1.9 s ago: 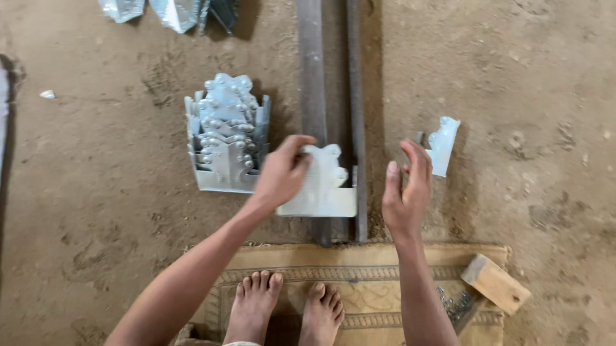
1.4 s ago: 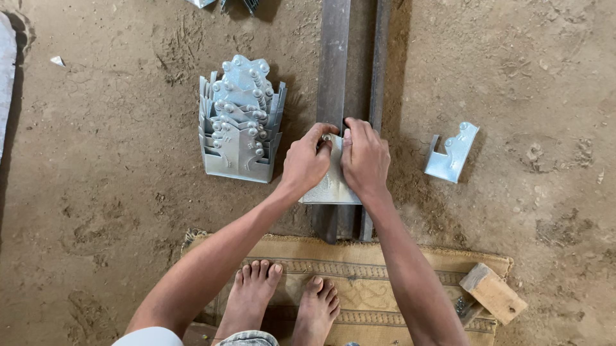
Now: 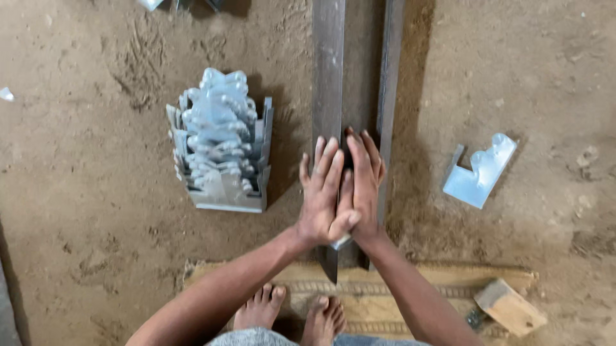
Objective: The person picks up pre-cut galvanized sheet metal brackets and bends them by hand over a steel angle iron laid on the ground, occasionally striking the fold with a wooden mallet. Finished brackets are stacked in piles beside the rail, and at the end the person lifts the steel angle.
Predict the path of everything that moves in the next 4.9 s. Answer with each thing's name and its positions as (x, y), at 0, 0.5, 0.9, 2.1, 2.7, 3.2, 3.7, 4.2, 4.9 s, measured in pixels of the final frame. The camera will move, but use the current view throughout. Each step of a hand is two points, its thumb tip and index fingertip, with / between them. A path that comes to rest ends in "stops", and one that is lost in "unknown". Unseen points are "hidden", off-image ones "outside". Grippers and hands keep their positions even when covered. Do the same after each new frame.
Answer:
embossed sheet metal bracket: (341, 221) (338, 208) (376, 200) (496, 171) stops
embossed sheet metal bracket: (225, 191) (225, 191) (225, 191) (340, 201) (339, 205) (346, 229) (340, 233) (333, 203) (513, 240)
left hand: (355, 212)/(336, 153) (352, 191)/(337, 139) (217, 190)/(216, 145) (325, 167)/(331, 147) (327, 170)/(334, 154) (358, 195)/(348, 144) (356, 215)/(343, 152) (246, 190)/(216, 136) (211, 185)/(205, 171)
right hand: (346, 171)/(352, 138) (348, 161)/(356, 129) (380, 223)/(414, 193) (411, 188)/(420, 164) (351, 156)/(353, 138) (350, 162)/(355, 138) (344, 172)/(349, 140) (332, 215)/(369, 183) (518, 235)/(570, 230)

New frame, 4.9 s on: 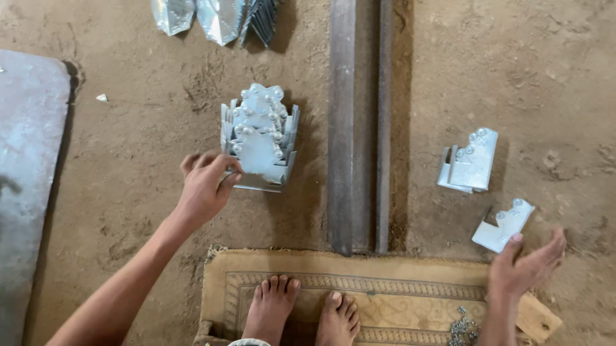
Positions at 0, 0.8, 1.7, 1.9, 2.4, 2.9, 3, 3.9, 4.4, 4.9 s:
embossed sheet metal bracket: (258, 165) (349, 192) (353, 196) (356, 211) (357, 213) (512, 231) stops
embossed sheet metal bracket: hidden (258, 161) (258, 161) (258, 161) (258, 161) (258, 161) (258, 161) (348, 191) (359, 210) (354, 200)
left hand: (244, 174)/(242, 161) (343, 156)/(344, 148) (368, 198)/(348, 148) (373, 187)/(353, 139) (241, 177)/(250, 137) (236, 171)/(241, 138) (235, 170)/(237, 140) (341, 161)/(345, 147) (374, 182)/(354, 139) (365, 197)/(347, 146)
right hand: (511, 232)/(553, 224) (358, 148)/(362, 134) (356, 162)/(358, 138) (353, 153)/(356, 131) (367, 243)/(382, 212) (508, 252)/(549, 247) (515, 256)/(560, 255) (363, 154)/(362, 142) (358, 161)/(359, 139) (356, 165)/(355, 140)

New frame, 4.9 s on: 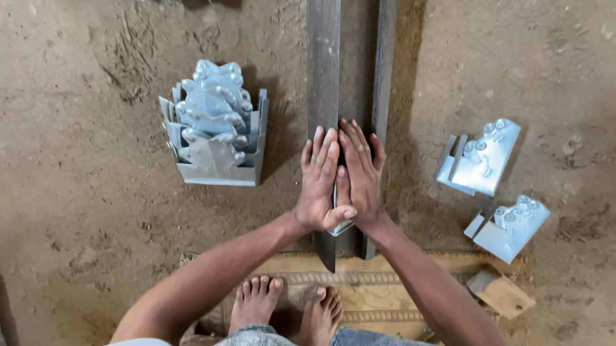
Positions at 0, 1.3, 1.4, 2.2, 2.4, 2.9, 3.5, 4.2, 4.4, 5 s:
embossed sheet metal bracket: (338, 216) (482, 154) (482, 167) (482, 167) (482, 167) (482, 167) (482, 167) (482, 167) hidden hidden
embossed sheet metal bracket: (217, 163) (225, 171) (285, 192) (337, 197) (339, 198) (341, 205) (338, 207) (439, 173) (478, 148) (481, 164)
embossed sheet metal bracket: hidden hidden hidden (217, 163) (217, 163) (217, 163) (217, 163) (217, 163) (219, 163) (331, 194)
left hand: (352, 208)/(330, 142) (213, 165)/(218, 151) (264, 162)/(266, 137) (329, 153)/(327, 140) (329, 154)/(327, 141) (329, 161)/(328, 144) (340, 178)/(324, 136) (204, 169)/(202, 127) (198, 166)/(197, 150) (324, 145)/(326, 134)
right hand: (342, 166)/(342, 130) (474, 141)/(528, 111) (455, 149)/(495, 119) (345, 145)/(353, 124) (339, 145)/(350, 125) (342, 148)/(348, 130) (347, 160)/(345, 131) (424, 183)/(481, 152) (473, 154)/(522, 121) (347, 145)/(351, 118)

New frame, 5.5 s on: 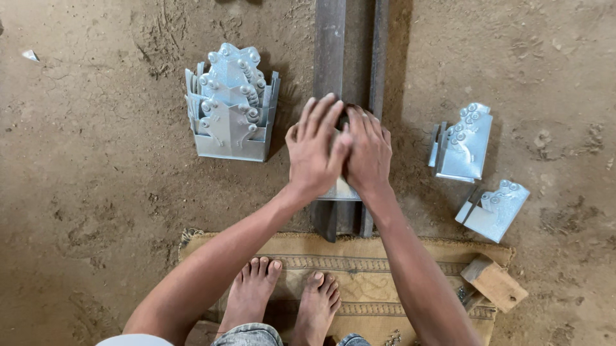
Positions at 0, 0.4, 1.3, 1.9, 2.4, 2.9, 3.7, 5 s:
embossed sheet metal bracket: (340, 187) (337, 185) (519, 207) (497, 210) (497, 210) (497, 210) (497, 210) hidden
embossed sheet metal bracket: (231, 133) (231, 133) (231, 130) (332, 164) (335, 171) (340, 189) (357, 183) (502, 208)
embossed sheet metal bracket: hidden hidden hidden (231, 122) (231, 122) (231, 122) (231, 122) (331, 165)
left hand: (345, 137)/(338, 105) (355, 165)/(335, 113) (213, 139)/(216, 127) (329, 122)/(329, 113) (331, 123)/(330, 114) (362, 161)/(341, 106) (228, 136)/(223, 76) (330, 122)/(332, 111)
right hand: (347, 126)/(351, 107) (344, 134)/(345, 107) (504, 203)/(566, 190) (357, 118)/(363, 90) (344, 118)/(348, 104) (344, 127)/(348, 102) (357, 192)/(394, 161) (347, 111)/(352, 91)

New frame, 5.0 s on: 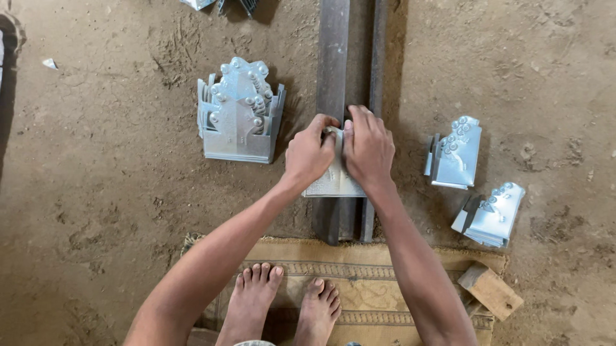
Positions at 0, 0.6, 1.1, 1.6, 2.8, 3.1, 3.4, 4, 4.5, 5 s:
embossed sheet metal bracket: (334, 171) (344, 188) (337, 176) (420, 161) (464, 151) (464, 151) (464, 151) (464, 151) (464, 151) hidden
embossed sheet metal bracket: (237, 130) (237, 130) (237, 130) (235, 131) (336, 179) (343, 195) (342, 196) (341, 192) (328, 179) (461, 152)
embossed sheet metal bracket: hidden hidden hidden hidden (238, 134) (238, 134) (238, 134) (238, 134) (238, 134) (298, 151)
left hand: (332, 133)/(333, 122) (357, 157)/(342, 113) (354, 157)/(336, 103) (219, 133)/(220, 104) (334, 138)/(333, 130) (363, 160)/(353, 117) (367, 166)/(359, 120) (360, 174)/(355, 126) (238, 147)/(229, 82) (276, 131)/(276, 118)
right hand: (348, 122)/(353, 105) (346, 129)/(351, 103) (349, 123)/(361, 97) (401, 170)/(450, 143) (348, 135)/(351, 119) (343, 140)/(350, 125) (343, 144)/(350, 128) (343, 143)/(346, 119) (323, 188)/(353, 149) (450, 154)/(486, 124)

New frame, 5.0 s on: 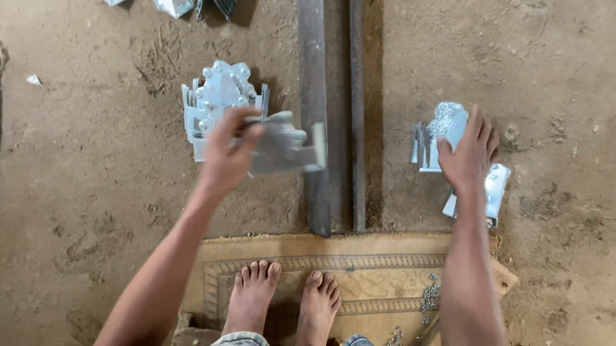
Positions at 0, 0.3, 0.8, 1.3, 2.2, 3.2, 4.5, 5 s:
embossed sheet metal bracket: (284, 147) (325, 161) (326, 177) (326, 186) (504, 191) (479, 195) stops
embossed sheet metal bracket: hidden (225, 137) (225, 137) (225, 137) (226, 135) (327, 178) (327, 177) (319, 161)
left hand: (261, 129)/(261, 116) (320, 125)/(318, 116) (328, 129)/(322, 107) (346, 161)/(327, 109) (208, 144)/(210, 120) (323, 132)/(318, 119) (340, 154)/(318, 113) (239, 142)/(226, 78)
right hand: (435, 140)/(468, 108) (343, 125)/(347, 106) (329, 129)/(336, 110) (327, 140)/(334, 112) (483, 192)/(537, 172) (328, 125)/(333, 108) (330, 131)/(330, 109) (314, 174)/(342, 140)

